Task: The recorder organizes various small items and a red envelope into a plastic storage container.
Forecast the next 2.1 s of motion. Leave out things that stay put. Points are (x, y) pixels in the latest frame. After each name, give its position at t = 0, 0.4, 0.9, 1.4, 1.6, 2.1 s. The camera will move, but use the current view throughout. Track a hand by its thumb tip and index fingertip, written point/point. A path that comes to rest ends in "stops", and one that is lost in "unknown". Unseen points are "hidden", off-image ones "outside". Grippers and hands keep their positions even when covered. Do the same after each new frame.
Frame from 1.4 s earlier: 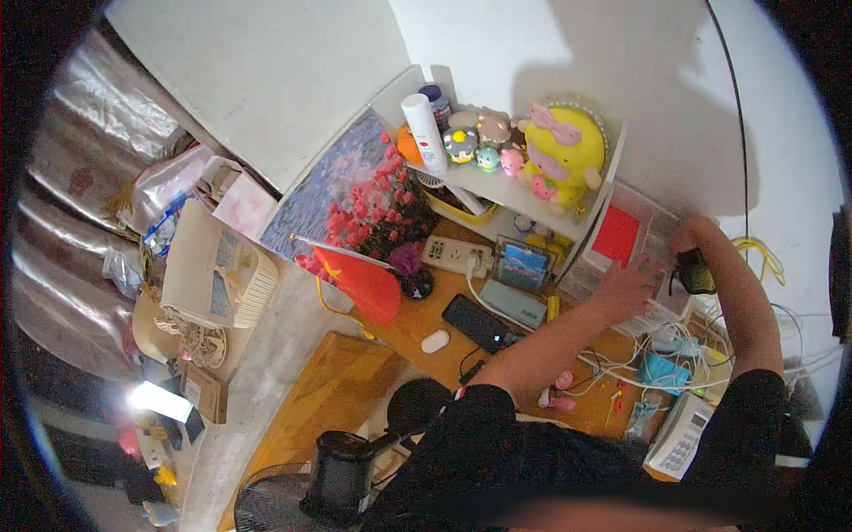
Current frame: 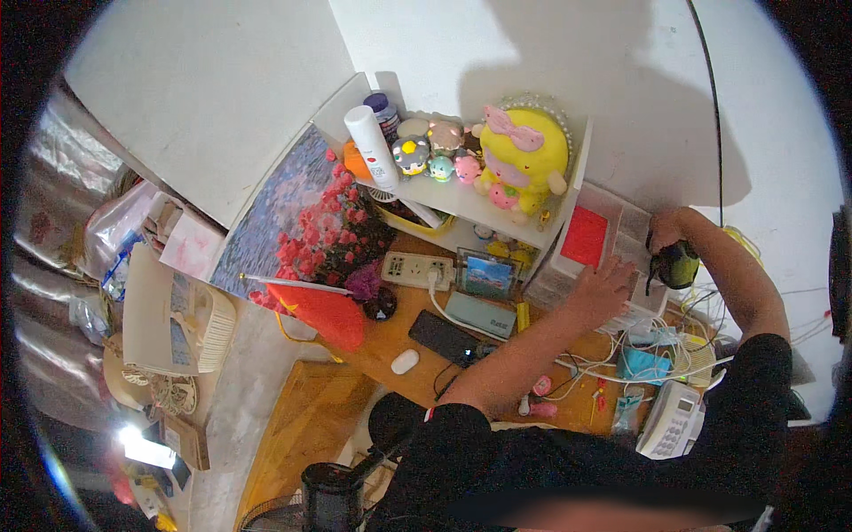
black and green cleaning cloth: (674, 263) (703, 251) (673, 263) (679, 272) (679, 268) (690, 323)
right hand: (655, 257)/(657, 247) (687, 243)/(681, 234) (661, 255)/(648, 242) (660, 259)/(659, 252) (665, 255)/(659, 249) (715, 323)/(691, 277)

